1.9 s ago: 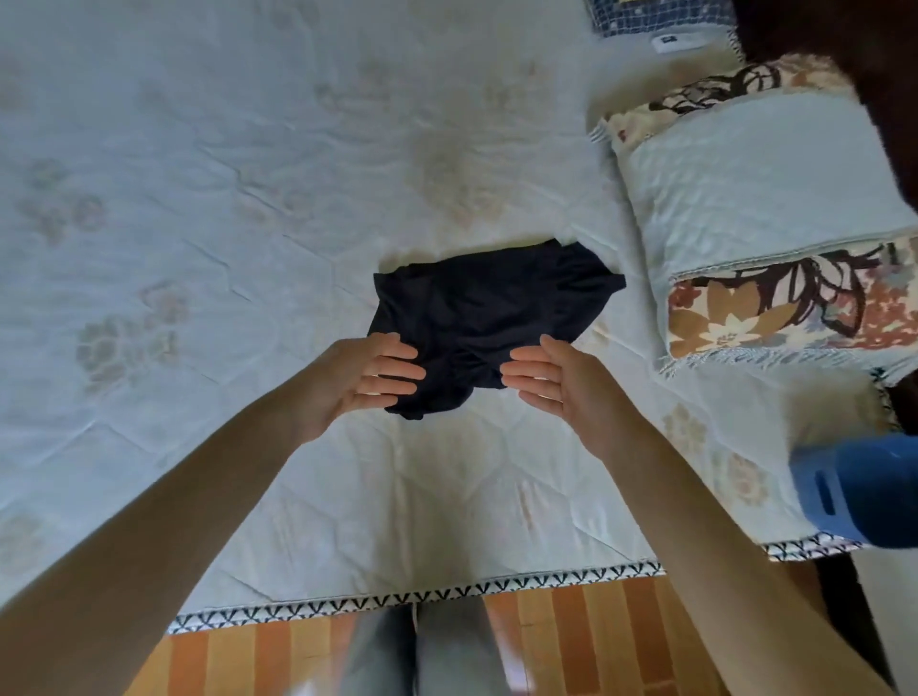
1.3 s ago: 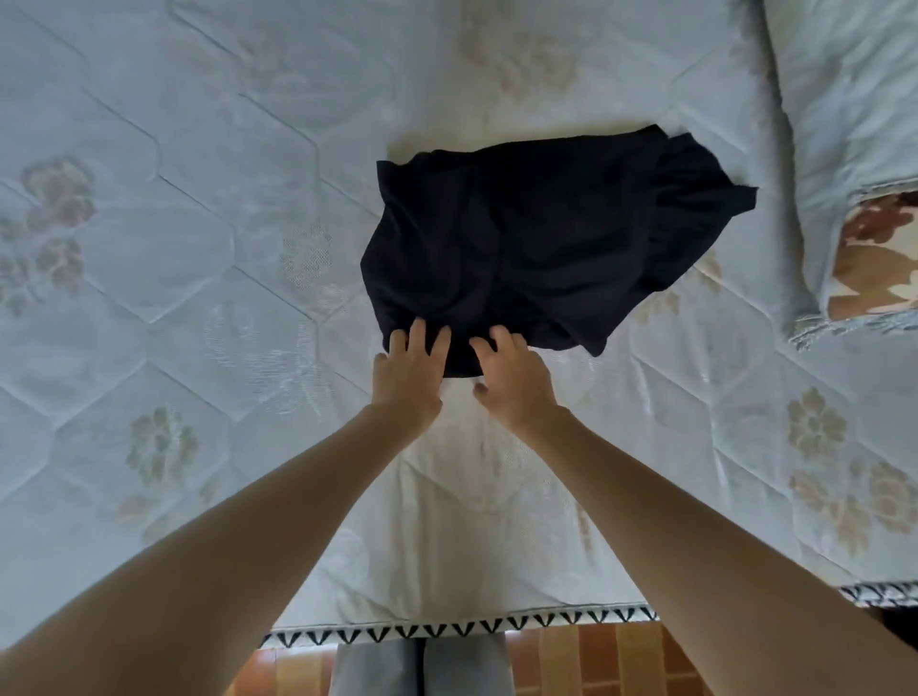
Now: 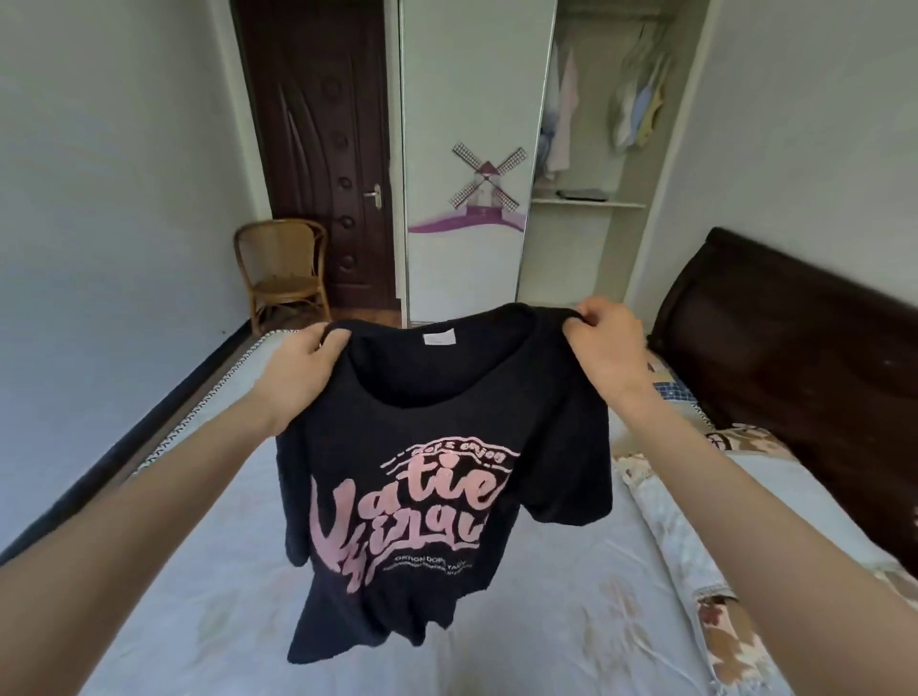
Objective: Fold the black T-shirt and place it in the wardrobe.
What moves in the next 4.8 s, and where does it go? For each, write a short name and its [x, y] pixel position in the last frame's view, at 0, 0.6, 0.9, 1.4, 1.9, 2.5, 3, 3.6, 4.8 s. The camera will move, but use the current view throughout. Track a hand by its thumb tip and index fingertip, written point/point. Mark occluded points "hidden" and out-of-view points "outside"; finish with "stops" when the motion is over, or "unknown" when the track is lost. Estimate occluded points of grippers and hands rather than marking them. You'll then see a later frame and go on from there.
black T-shirt with pink lettering: [430, 481] [434, 489] [449, 469] [410, 615] [410, 615] [410, 615] [407, 627] [405, 665] [406, 674]
left hand: [345, 324]/[358, 344] [319, 310]/[313, 314] [328, 280]/[324, 303] [352, 398]/[337, 375] [405, 599]/[387, 570] outside outside outside outside
right hand: [577, 324]/[579, 332] [629, 288]/[610, 285] [577, 285]/[562, 287] [434, 394]/[436, 371] [432, 588]/[435, 558] outside outside outside outside

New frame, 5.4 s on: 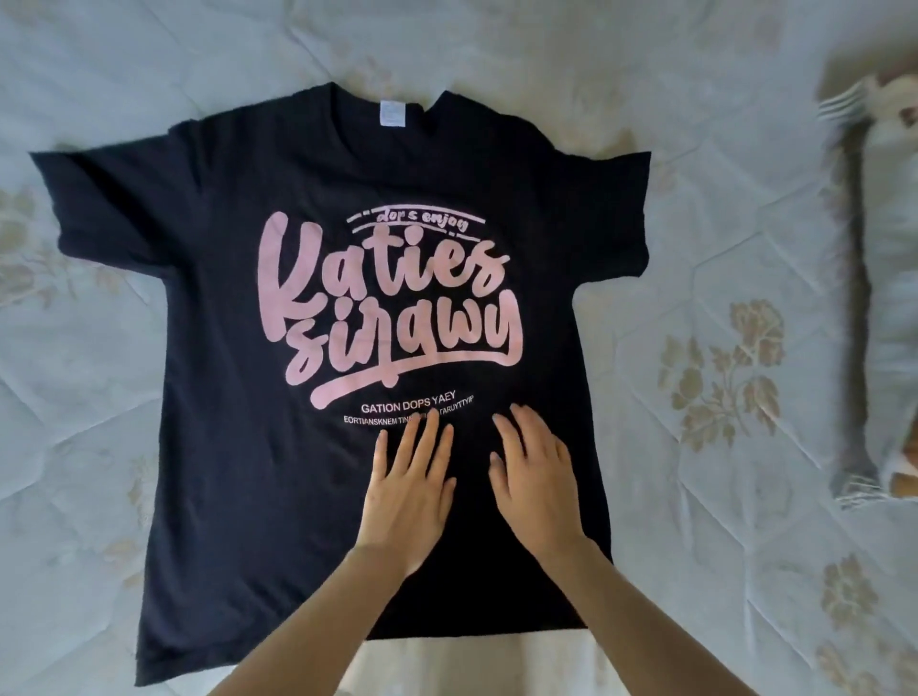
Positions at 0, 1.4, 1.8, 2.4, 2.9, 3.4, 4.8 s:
black T-shirt with pink lettering: [380, 373] [408, 338] [414, 341] [371, 364] [367, 362] [366, 364] [397, 364]
left hand: [448, 479]/[439, 439] [582, 337]/[594, 317] [651, 273]/[645, 270] [526, 257]/[516, 247] [508, 247]/[492, 252] [514, 262]/[486, 273] [575, 207]/[584, 173]
right hand: [495, 452]/[500, 420] [661, 220]/[662, 257] [661, 177]/[673, 185] [495, 143]/[491, 168] [518, 173]/[515, 140] [479, 182]/[499, 195] [540, 301]/[566, 269]

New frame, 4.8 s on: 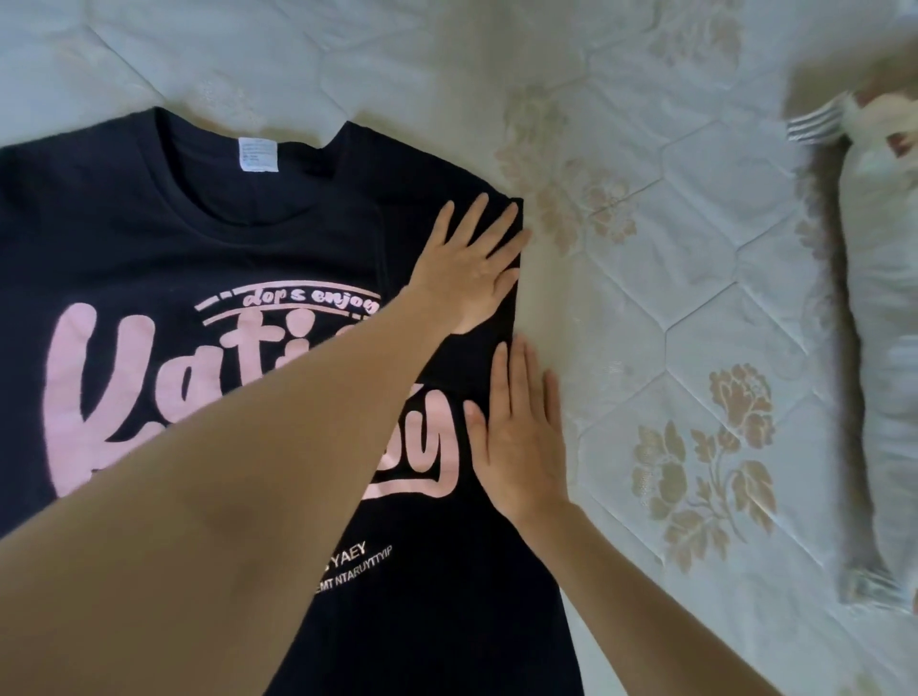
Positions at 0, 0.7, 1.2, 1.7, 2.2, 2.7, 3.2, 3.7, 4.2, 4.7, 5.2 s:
black T-shirt with pink lettering: [273, 459] [273, 459] [273, 459] [273, 459] [253, 495] [216, 502] [231, 503] [216, 503] [345, 495] [314, 488] [316, 486]
left hand: [515, 267]/[524, 221] [434, 233]/[431, 179] [58, 338]/[83, 318] outside outside outside outside outside [73, 461]/[76, 435] [13, 454]/[16, 416] outside
right hand: [477, 397]/[509, 348] [439, 395]/[457, 340] [347, 418]/[349, 397] outside outside outside outside outside [32, 188]/[118, 231] outside outside

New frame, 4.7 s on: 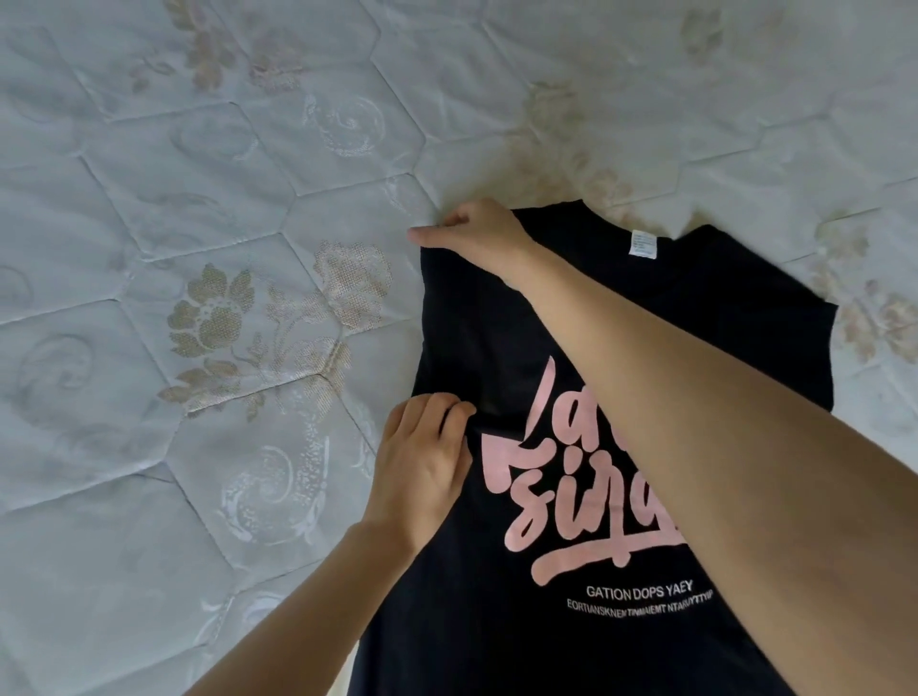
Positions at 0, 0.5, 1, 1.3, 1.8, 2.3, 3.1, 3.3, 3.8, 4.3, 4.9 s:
black T-shirt with pink lettering: [610, 517] [616, 516] [613, 518] [607, 523] [590, 515] [590, 515] [590, 515] [590, 515] [590, 515] [590, 515] [575, 516]
left hand: [456, 438]/[465, 411] [425, 425]/[425, 396] [413, 446]/[418, 433] [431, 425]/[424, 399] [447, 385]/[462, 361] [475, 284]/[456, 237] [474, 384]/[473, 335] [473, 401]/[468, 351] [472, 620]/[461, 547] outside outside
right hand: [409, 240]/[451, 253] [430, 240]/[450, 241] [462, 226]/[461, 228] [521, 284]/[544, 294] [512, 307]/[513, 274] [478, 345]/[499, 303] [490, 368]/[506, 324] [489, 401]/[501, 354] [524, 616]/[533, 545] outside outside

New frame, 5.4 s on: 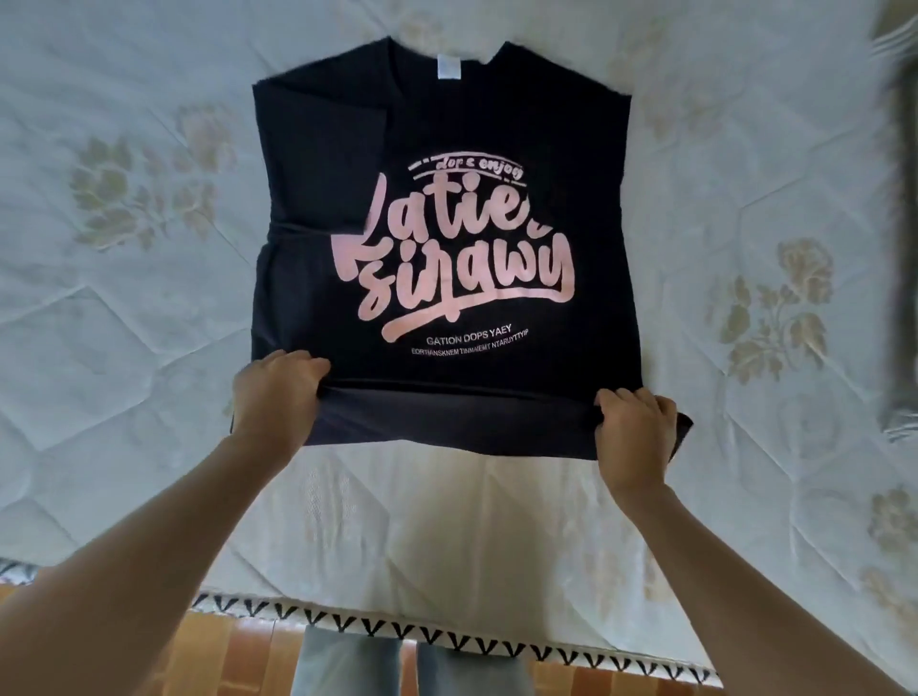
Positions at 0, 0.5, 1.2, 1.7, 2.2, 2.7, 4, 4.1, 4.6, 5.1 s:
black T-shirt with pink lettering: [448, 265] [450, 224] [438, 210] [436, 201] [443, 202] [443, 195] [433, 142] [433, 142] [433, 142] [515, 165]
left hand: [296, 383]/[313, 381] [268, 122]/[288, 136] [272, 30]/[283, 40] [324, 29]/[332, 1] [415, 93]/[418, 78] [411, 117]/[411, 95] [389, 218]/[378, 185] [351, 223]/[332, 193] [488, 200]/[492, 172] [607, 147]/[640, 143]
right hand: [622, 441]/[603, 423] [645, 159]/[618, 154] [607, 49]/[605, 64] [535, 36]/[537, 39] [502, 52]/[521, 63] [516, 27]/[528, 37] [511, 206]/[523, 176] [557, 222]/[574, 195] [595, 212]/[621, 217] [594, 208]/[600, 222]

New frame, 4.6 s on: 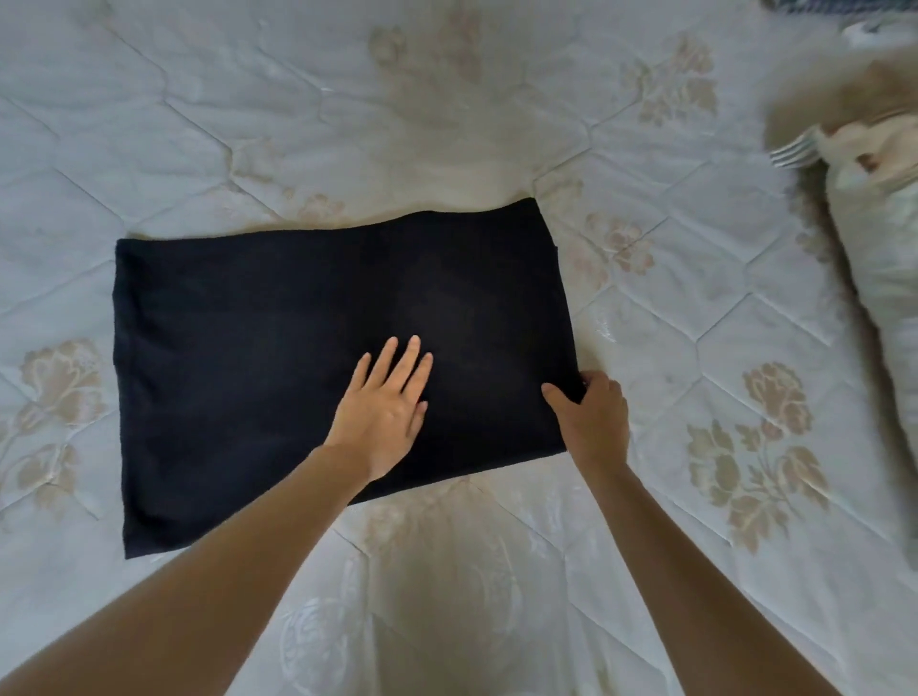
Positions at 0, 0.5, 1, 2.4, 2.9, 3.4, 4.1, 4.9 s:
black T-shirt with pink lettering: [344, 366] [446, 361] [402, 384] [435, 538] outside outside [441, 536] [445, 510]
left hand: [423, 395]/[423, 354] [543, 305]/[577, 294] [495, 227]/[495, 248] [214, 553]/[279, 567] outside [288, 680]/[325, 677] [310, 409]/[329, 422] [303, 385]/[317, 369]
right hand: [546, 383]/[575, 377] [544, 379]/[553, 388] [555, 352]/[566, 346] [593, 606]/[580, 592] outside outside [549, 463]/[561, 453] [556, 411]/[573, 396]

